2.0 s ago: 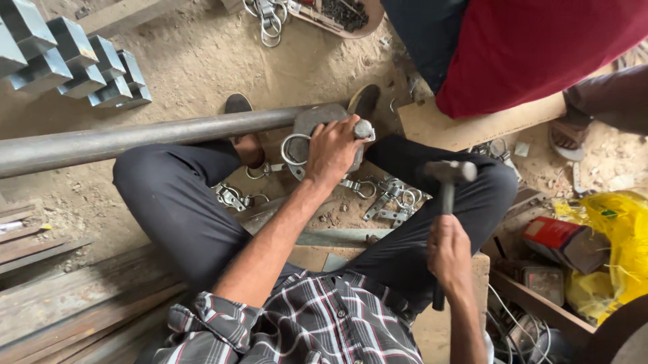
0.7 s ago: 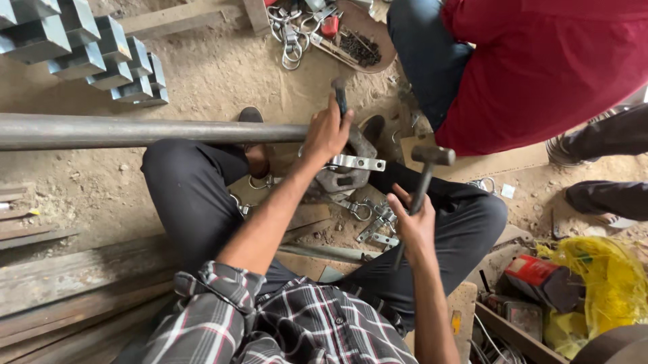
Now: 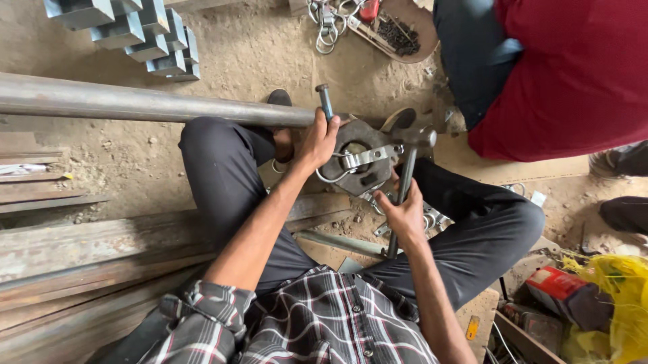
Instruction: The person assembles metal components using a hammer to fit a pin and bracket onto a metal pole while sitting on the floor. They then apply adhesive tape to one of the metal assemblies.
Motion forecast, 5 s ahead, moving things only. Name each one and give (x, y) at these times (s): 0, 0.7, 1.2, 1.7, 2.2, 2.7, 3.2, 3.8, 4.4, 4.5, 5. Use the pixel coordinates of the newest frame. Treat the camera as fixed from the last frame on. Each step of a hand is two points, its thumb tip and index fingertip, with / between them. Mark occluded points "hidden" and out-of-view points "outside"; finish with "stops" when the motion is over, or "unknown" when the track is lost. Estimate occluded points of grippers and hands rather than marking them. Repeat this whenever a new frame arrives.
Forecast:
hammer with dark handle: (406, 176) (504, 225) (518, 235) (518, 234) (475, 219) (436, 172) (437, 180) (490, 239) (487, 237) stops
steel punch: (326, 104) (361, 134) (372, 148) (374, 136) (386, 141) (392, 144) (401, 119) (358, 103) (368, 139) (369, 139) (380, 146)
shiny metal bracket with ring: (356, 160) (367, 152) (376, 150) (373, 144) (348, 152) (335, 158) (331, 148) (358, 150) (377, 143) (377, 142) (362, 144)
left hand: (338, 117)/(328, 115) (379, 146)/(376, 138) (384, 157)/(381, 146) (384, 141)/(378, 129) (389, 149)/(381, 136) (393, 152)/(388, 139) (391, 152)/(384, 136) (372, 124)/(376, 125) (384, 148)/(381, 138) (385, 149)/(381, 138) (389, 153)/(387, 142)
right hand: (374, 191)/(395, 186) (479, 234)/(480, 237) (496, 243)/(495, 248) (498, 242)/(495, 247) (472, 230)/(456, 238) (435, 186)/(433, 190) (431, 205)/(423, 216) (489, 251)/(464, 254) stops

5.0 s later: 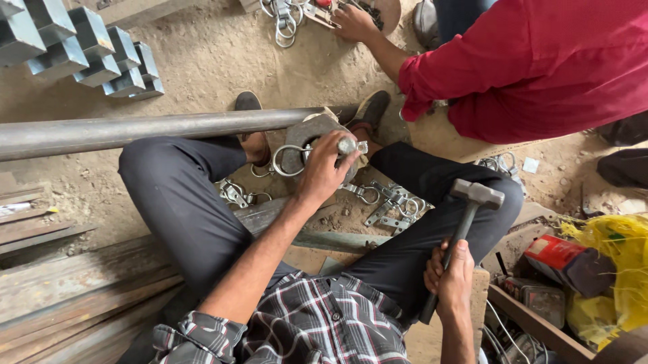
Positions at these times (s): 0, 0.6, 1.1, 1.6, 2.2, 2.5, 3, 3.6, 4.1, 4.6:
hammer with dark handle: (463, 229) (410, 188) (412, 167) (408, 196) (455, 239) (448, 236) (455, 224) (454, 224) (456, 224) (407, 170)
steel punch: (345, 148) (355, 143) (358, 140) (353, 140) (327, 146) (325, 152) (330, 138) (342, 140) (352, 132) (363, 130)
shiny metal bracket with ring: (312, 156) (307, 156) (308, 155) (311, 152) (339, 154) (337, 147) (337, 147) (328, 150) (315, 152) (317, 154)
left hand: (356, 153)/(351, 142) (358, 151)/(352, 135) (362, 149)/(354, 133) (361, 150)/(351, 137) (347, 148)/(339, 138) (340, 144)/(333, 136) (355, 143)/(346, 134) (358, 142)/(350, 134) (364, 140)/(354, 125) (364, 140)/(357, 126)
right hand: (465, 241)/(442, 248) (413, 202)/(396, 203) (407, 188)/(407, 197) (406, 215)/(405, 233) (459, 248)/(437, 243) (451, 245)/(434, 246) (460, 235)/(443, 240) (459, 233)/(442, 240) (461, 233)/(442, 239) (405, 189)/(407, 195)

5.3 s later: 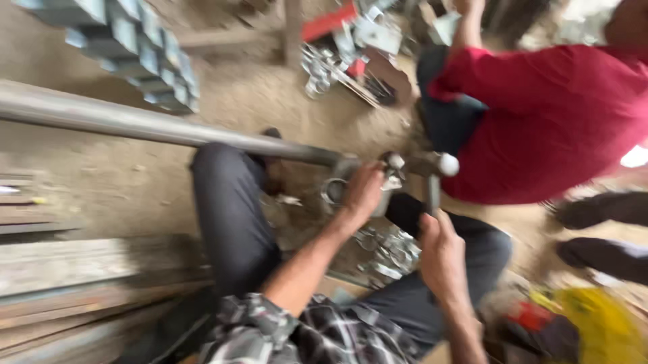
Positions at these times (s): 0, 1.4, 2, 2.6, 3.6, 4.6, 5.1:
hammer with dark handle: (432, 198) (471, 259) (468, 258) (465, 258) (469, 255) (467, 258) (472, 224)
steel punch: (391, 164) (369, 157) (374, 166) (396, 164) (374, 152) (386, 160) (399, 160)
shiny metal bracket with ring: (349, 189) (364, 172) (359, 173) (346, 173) (359, 168) (353, 174) (353, 174)
left hand: (384, 168)/(382, 157) (386, 165)/(382, 157) (387, 169)/(384, 160) (396, 170)/(397, 154) (396, 136)/(385, 159) (406, 144)/(394, 165) (414, 146)/(403, 161)
right hand: (428, 214)/(428, 213) (477, 266)/(456, 274) (472, 264)/(453, 275) (468, 267)/(450, 276) (474, 264)/(454, 271) (479, 263)/(451, 268) (474, 236)/(453, 235)

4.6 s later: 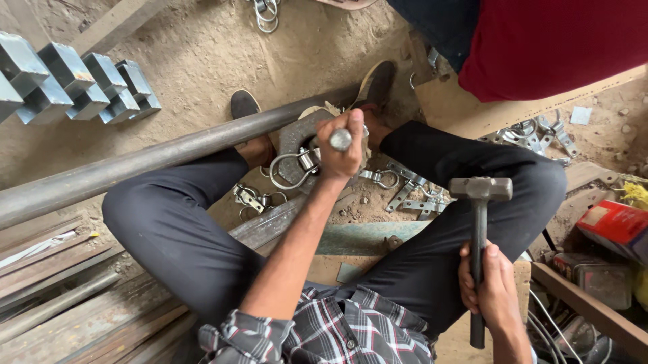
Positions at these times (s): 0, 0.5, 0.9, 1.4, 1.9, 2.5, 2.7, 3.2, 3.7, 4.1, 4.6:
hammer with dark handle: (479, 236) (462, 211) outside (488, 234) (487, 249) (514, 258) (514, 256) (539, 254) (525, 254) (530, 249) (529, 247)
steel punch: (340, 140) (357, 134) (359, 137) (352, 128) (289, 158) (297, 180) (294, 178) (244, 167) (290, 135) (296, 141) (319, 140)
shiny metal bracket with ring: (312, 159) (312, 159) (312, 159) (312, 159) (325, 156) (331, 150) (329, 151) (318, 155) (321, 147) (320, 143) (303, 156)
left hand: (358, 113)/(355, 140) (369, 112)/(365, 133) (368, 119)/(366, 137) (360, 109)/(366, 128) (301, 144)/(307, 164) (305, 180)/(298, 171) (299, 177)/(292, 171) (257, 144)/(259, 186) (302, 107)/(307, 142) (309, 111)/(318, 142) (330, 110)/(345, 135)
right hand: (493, 243)/(461, 249) (462, 232)/(441, 225) (528, 225)/(495, 215) (501, 251)/(467, 266) (501, 253)/(473, 266) (526, 260)/(489, 267) (525, 259)/(489, 267) (548, 265)/(515, 281) (536, 271)/(505, 288) stops

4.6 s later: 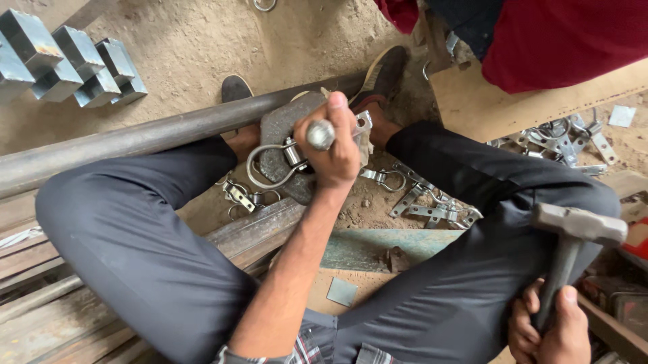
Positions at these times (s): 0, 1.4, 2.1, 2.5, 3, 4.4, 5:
hammer with dark handle: (562, 265) (534, 283) (387, 177) (399, 193) (486, 180) (456, 181) (376, 161)
steel punch: (321, 134) (299, 114) (245, 130) (254, 159) (204, 160) (347, 125) (361, 117)
hexagonal iron anvil block: (307, 148) (307, 148) (314, 145) (304, 160) stops
left hand: (335, 99)/(352, 129) (307, 86)/(322, 116) (272, 120)/(274, 126) (276, 161)/(265, 138) (232, 147)/(226, 172) (357, 92)/(351, 124) (360, 99)/(361, 113)
right hand: (574, 289)/(534, 309) (540, 305)/(499, 317) (358, 210)/(381, 209) (372, 227)/(388, 224) (468, 208)/(465, 208) (454, 200)/(436, 216) (373, 209)/(404, 173)

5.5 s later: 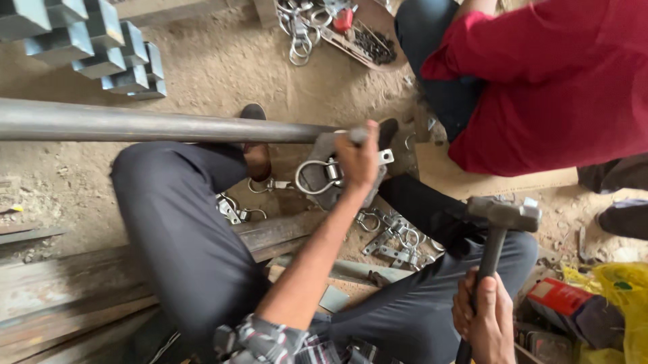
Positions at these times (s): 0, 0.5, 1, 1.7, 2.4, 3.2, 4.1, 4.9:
hammer with dark handle: (491, 255) (486, 261) (483, 260) (440, 190) (492, 274) (490, 275) (494, 284) (450, 254)
steel punch: (357, 136) (337, 145) (369, 149) (382, 148) (329, 167) (267, 170) (352, 182) (344, 164)
left hand: (373, 120)/(372, 146) (356, 125)/(358, 151) (382, 130)/(379, 153) (394, 138)/(388, 146) (353, 174)/(341, 155) (296, 157)/(298, 181) (376, 155)/(370, 182) (364, 142)/(360, 171)
right hand: (493, 277)/(467, 283) (491, 281)/(468, 288) (484, 276)/(464, 287) (446, 221)/(450, 224) (493, 295)/(472, 299) (496, 295)/(473, 303) (502, 310)/(477, 317) (449, 273)/(433, 286)

